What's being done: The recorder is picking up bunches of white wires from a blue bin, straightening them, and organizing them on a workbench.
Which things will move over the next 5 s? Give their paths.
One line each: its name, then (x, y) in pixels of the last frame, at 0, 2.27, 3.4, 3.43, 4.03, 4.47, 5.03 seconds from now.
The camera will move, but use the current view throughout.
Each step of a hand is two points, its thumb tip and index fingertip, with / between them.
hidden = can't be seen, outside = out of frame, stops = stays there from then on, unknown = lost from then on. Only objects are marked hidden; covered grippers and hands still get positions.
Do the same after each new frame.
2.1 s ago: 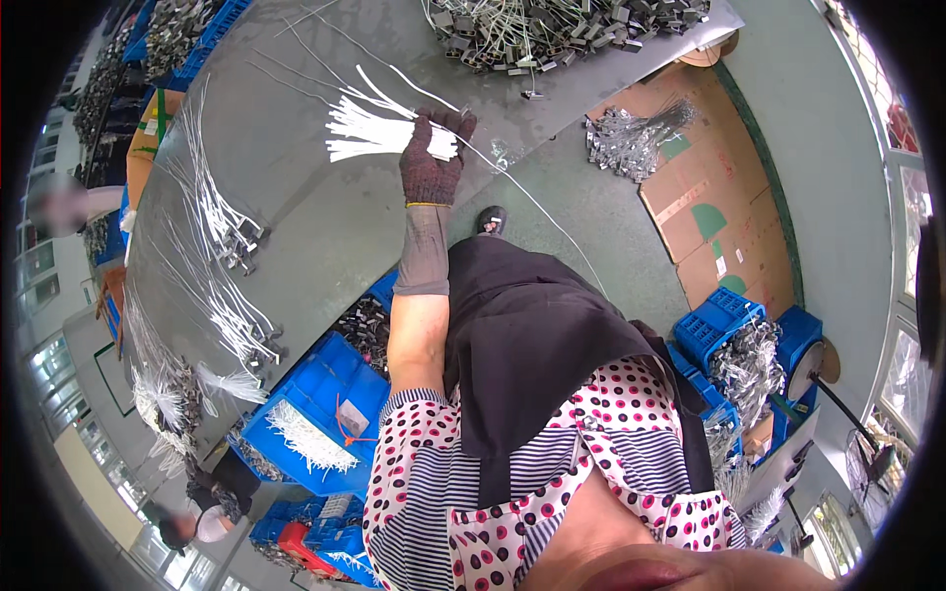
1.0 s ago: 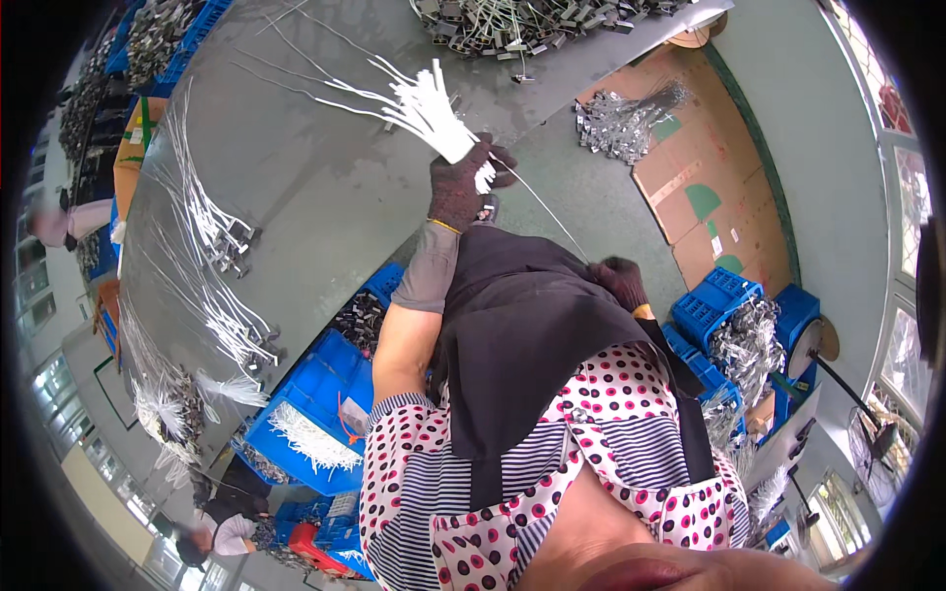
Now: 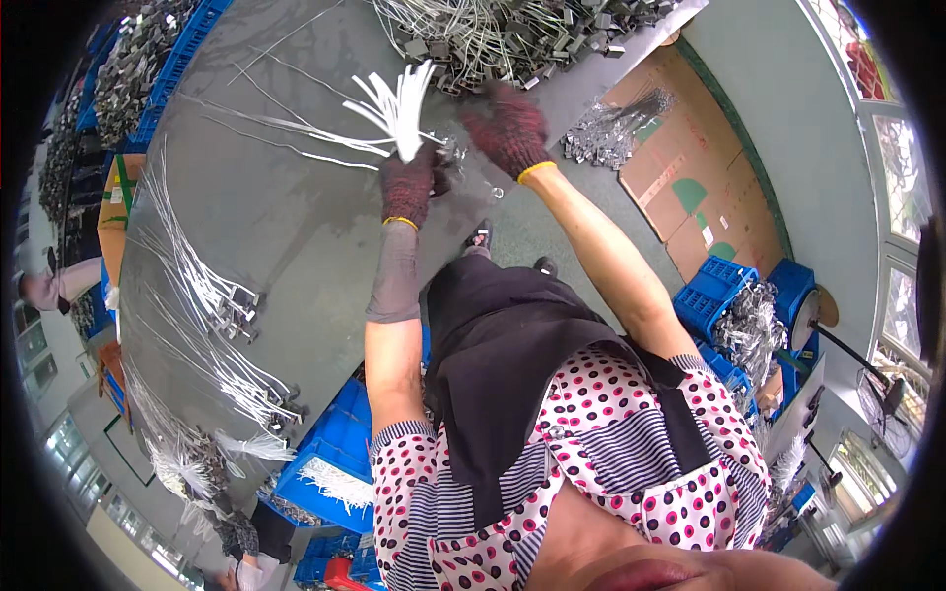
bundle of white sleeves: (402, 118) (324, 176) (375, 128) (380, 126) (470, 115) (500, 110) (405, 126)
white wire with black end block: hidden hidden hidden hidden (535, 99) (576, 209) (555, 214)
left hand: (432, 145)/(431, 151) (389, 152)/(371, 142) (414, 151)/(408, 154) (405, 153)/(399, 158) (507, 141)/(507, 140) (543, 131)/(545, 129) (454, 118)/(453, 112)
right hand: (463, 108)/(481, 97) (623, 292)/(626, 299) (499, 64)/(510, 59) (503, 63)/(511, 60) (565, 182)/(554, 169) (620, 333)/(621, 341) (635, 326)/(639, 332)

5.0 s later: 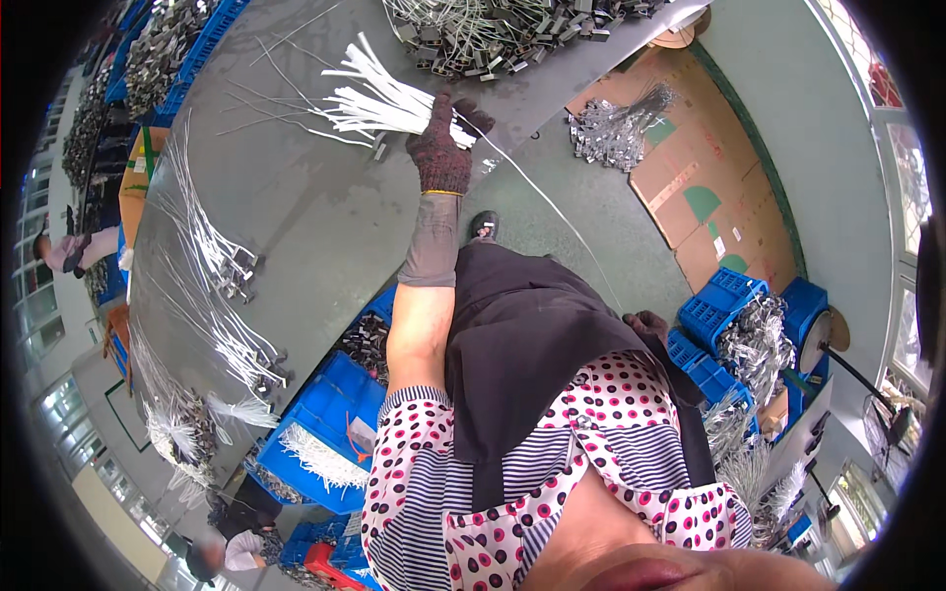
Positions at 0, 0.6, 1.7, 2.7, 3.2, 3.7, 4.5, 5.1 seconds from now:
bundle of white sleeves: (396, 106) (367, 114) (327, 86) (380, 107) (339, 128) (371, 120) (475, 100) (395, 111)
white wire with black end block: (541, 195) (462, 138) (434, 143) (366, 99) hidden hidden hidden hidden
white wire with black end block: hidden hidden hidden hidden (510, 19) (522, 41) (561, 192) (521, 181)
left hand: (439, 98)/(442, 95) (414, 112)/(423, 110) (368, 81)/(374, 85) (429, 119)/(427, 103) (372, 135)/(374, 142) (410, 125)/(412, 122) (516, 112)/(527, 112) (443, 111)/(444, 105)
right hand: (628, 321)/(633, 328) (584, 257)/(586, 262) (538, 210)/(534, 221) (434, 93)/(445, 83) (521, 47)/(528, 31) (549, 84)/(552, 81) (620, 334)/(617, 333) (618, 286)/(614, 287)

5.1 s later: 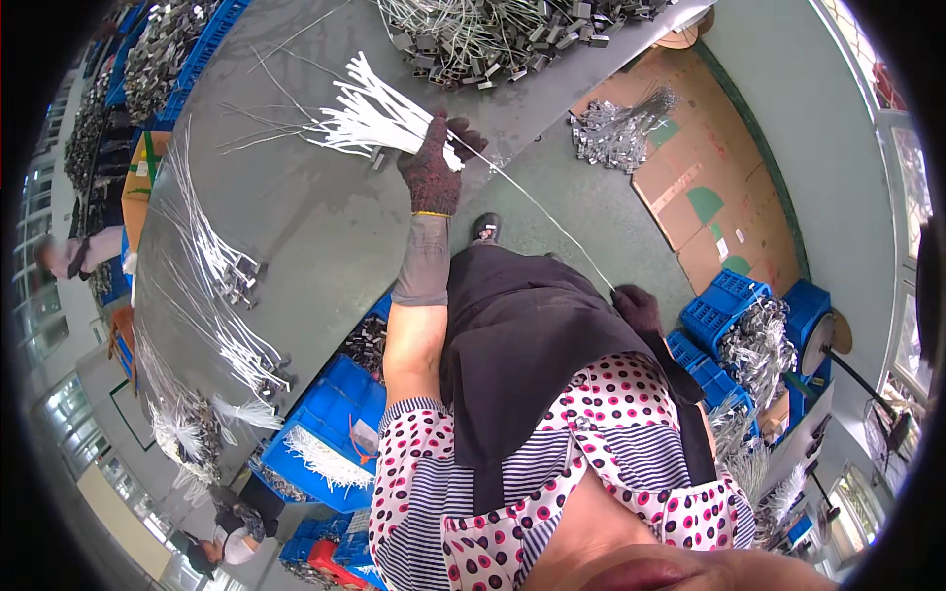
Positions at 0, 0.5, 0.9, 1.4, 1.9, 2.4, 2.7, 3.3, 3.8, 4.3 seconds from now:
bundle of white sleeves: (392, 121) (428, 112) (390, 118) (406, 108) (524, 101) (425, 96) (472, 105) (416, 114) (388, 119) (513, 120)
white wire with black end block: (520, 189) (378, 95) hidden hidden hidden hidden hidden hidden hidden hidden
white wire with black end block: hidden hidden hidden (539, 61) (587, 208) (564, 192) (556, 183) (390, 71) hidden hidden
white wire with black end block: hidden hidden hidden hidden hidden hidden hidden hidden (523, 73) (574, 194)
left hand: (440, 120)/(442, 114) (476, 140)/(481, 122) (436, 130)/(433, 131) (440, 122)/(438, 121) (559, 130)/(563, 129) (474, 94)/(477, 88) (517, 127)/(519, 123) (466, 127)/(466, 122) (419, 132)/(420, 132) (550, 143)/(553, 144)
right hand: (617, 293)/(614, 293) (472, 94)/(485, 104) (477, 72)/(502, 61) (543, 106)/(549, 96) (620, 339)/(616, 341) (638, 335)/(637, 337) (616, 274)/(613, 274) (485, 95)/(483, 103) (530, 89)/(526, 94) (619, 295)/(613, 298)

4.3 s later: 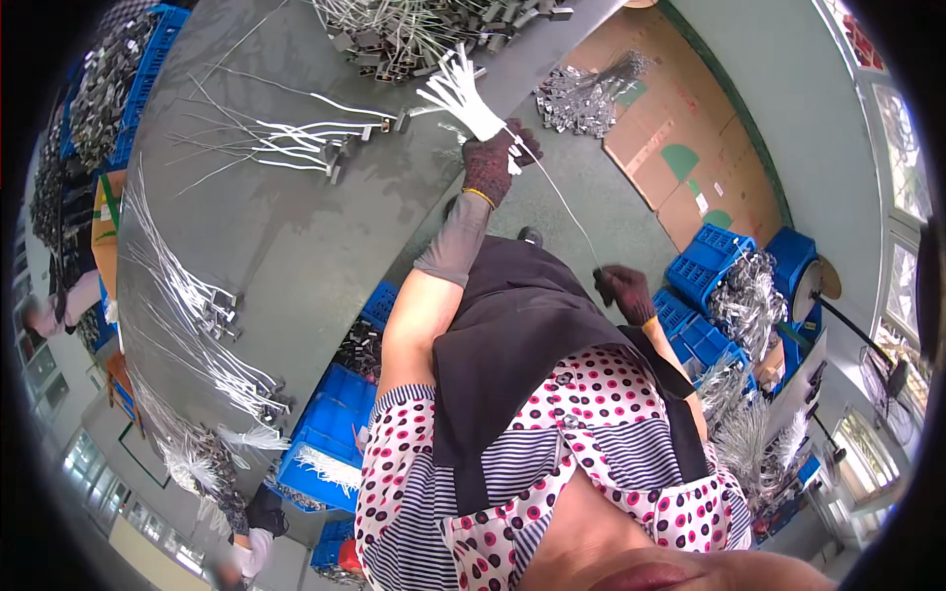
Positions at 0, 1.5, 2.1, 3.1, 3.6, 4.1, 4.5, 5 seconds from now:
bundle of white sleeves: (473, 106) (424, 139) (378, 150) (314, 140) (470, 118) (394, 118) (362, 146) (395, 168)
white wire with black end block: (547, 177) (551, 216) (456, 167) (278, 164) (278, 164) (278, 164) hidden hidden
white wire with black end block: hidden (465, 62) (465, 62) (467, 60) (548, 204) (546, 205) (539, 215) (466, 178)
left hand: (516, 127)/(519, 127) (477, 144)/(481, 138) (433, 155)/(441, 154) (344, 147)/(351, 153) (507, 140)/(514, 137) (440, 112)/(447, 99) (407, 131)/(414, 121) (447, 165)/(458, 153)
right hand: (603, 274)/(597, 277) (638, 307)/(636, 316) (558, 245)/(567, 259) (511, 114)/(512, 103) (604, 308)/(601, 307) (623, 322)/(621, 318) (632, 316)/(631, 311) (553, 234)/(553, 222)

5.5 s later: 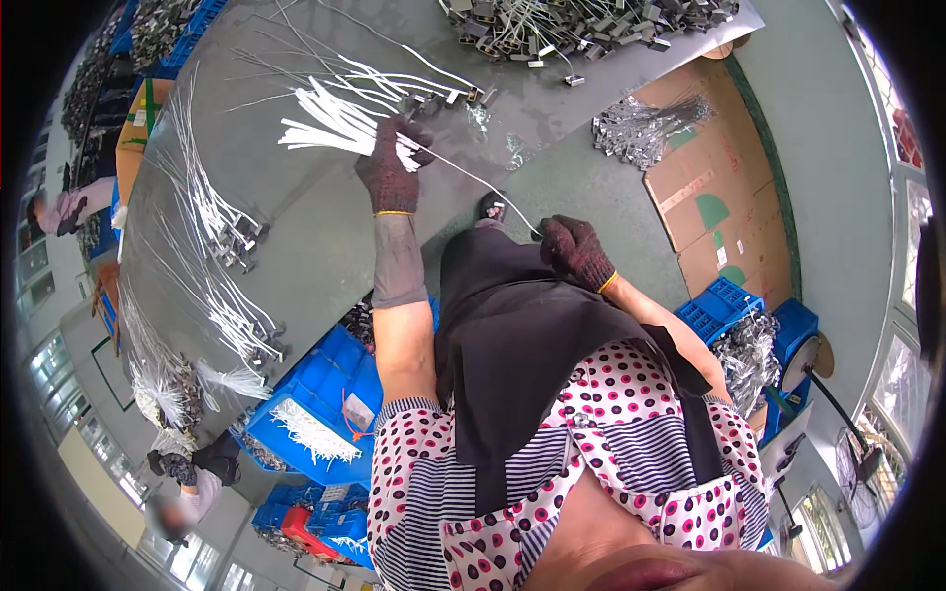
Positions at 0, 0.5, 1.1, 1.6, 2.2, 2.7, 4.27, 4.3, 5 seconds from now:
bundle of white sleeves: (347, 127) (389, 113) (379, 104) (361, 93) (396, 90) (359, 120) (420, 87) (423, 87) (448, 82)
white wire with black end block: (451, 164) (362, 103) hidden hidden hidden hidden hidden hidden hidden
white wire with black end block: hidden hidden hidden hidden hidden (571, 51) (561, 185) (560, 188) (418, 47)
left hand: (394, 119)/(408, 121) (444, 127)/(443, 121) (423, 122)/(424, 125) (392, 116)/(394, 123) (431, 113)/(428, 126) (404, 127)/(416, 131) (470, 83)/(482, 76) (470, 85)/(482, 80) (502, 131)/(506, 103)
right hand: (543, 232)/(538, 237) (447, 127)/(452, 111) (443, 101)/(461, 100) (460, 108)/(468, 102) (432, 141)/(434, 126) (575, 79)/(585, 71) (645, 325)/(648, 333) (643, 321)/(648, 330) (504, 57)/(506, 70)

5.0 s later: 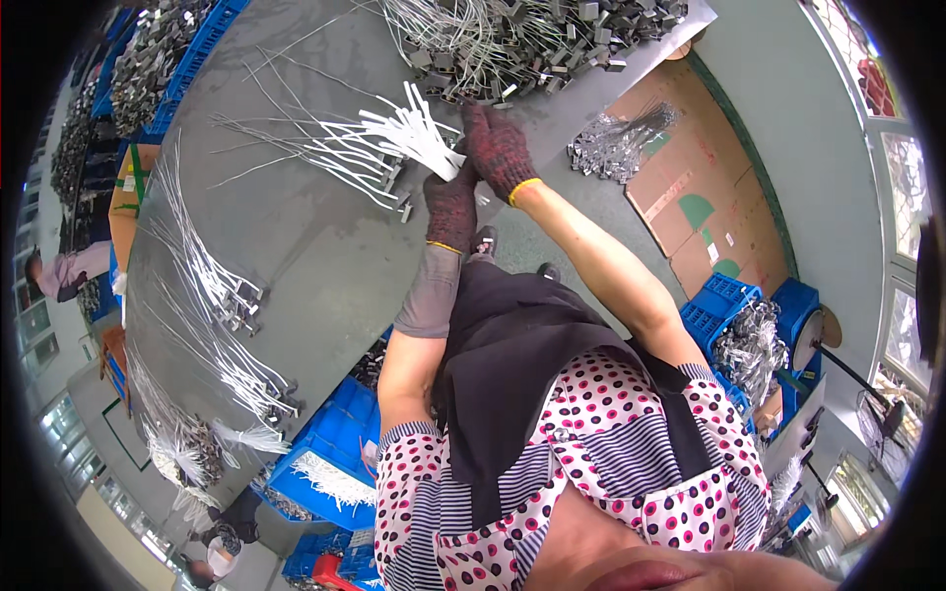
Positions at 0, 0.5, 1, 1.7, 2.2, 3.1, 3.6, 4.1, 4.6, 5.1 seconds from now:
bundle of white sleeves: (420, 137) (378, 142) (383, 161) (435, 152) (522, 129) (414, 159) (418, 156) (431, 143) (384, 139) (510, 118)
white wire with black end block: hidden hidden (480, 46) (517, 51) (562, 139) (554, 236) (512, 199) (449, 92) hidden hidden
white wire with black end block: hidden hidden hidden hidden hidden (534, 93) (534, 93) (534, 93) (526, 71) (558, 184)
left hand: (477, 179)/(477, 151) (385, 166)/(373, 169) (430, 169)/(423, 163) (481, 166)/(480, 160) (559, 152)/(563, 153) (447, 150)/(455, 137) (463, 170)/(471, 163) (469, 172)/(475, 149) (414, 156)/(414, 164) (537, 140)/(546, 139)
right hand: (469, 107)/(474, 116) (481, 74)/(491, 74) (486, 82)/(497, 77) (565, 93)/(560, 75) (610, 247)/(599, 255) (636, 329)/(633, 336) (598, 269)/(597, 274) (465, 157)/(469, 148) (535, 109)/(546, 97) (601, 300)/(595, 299)

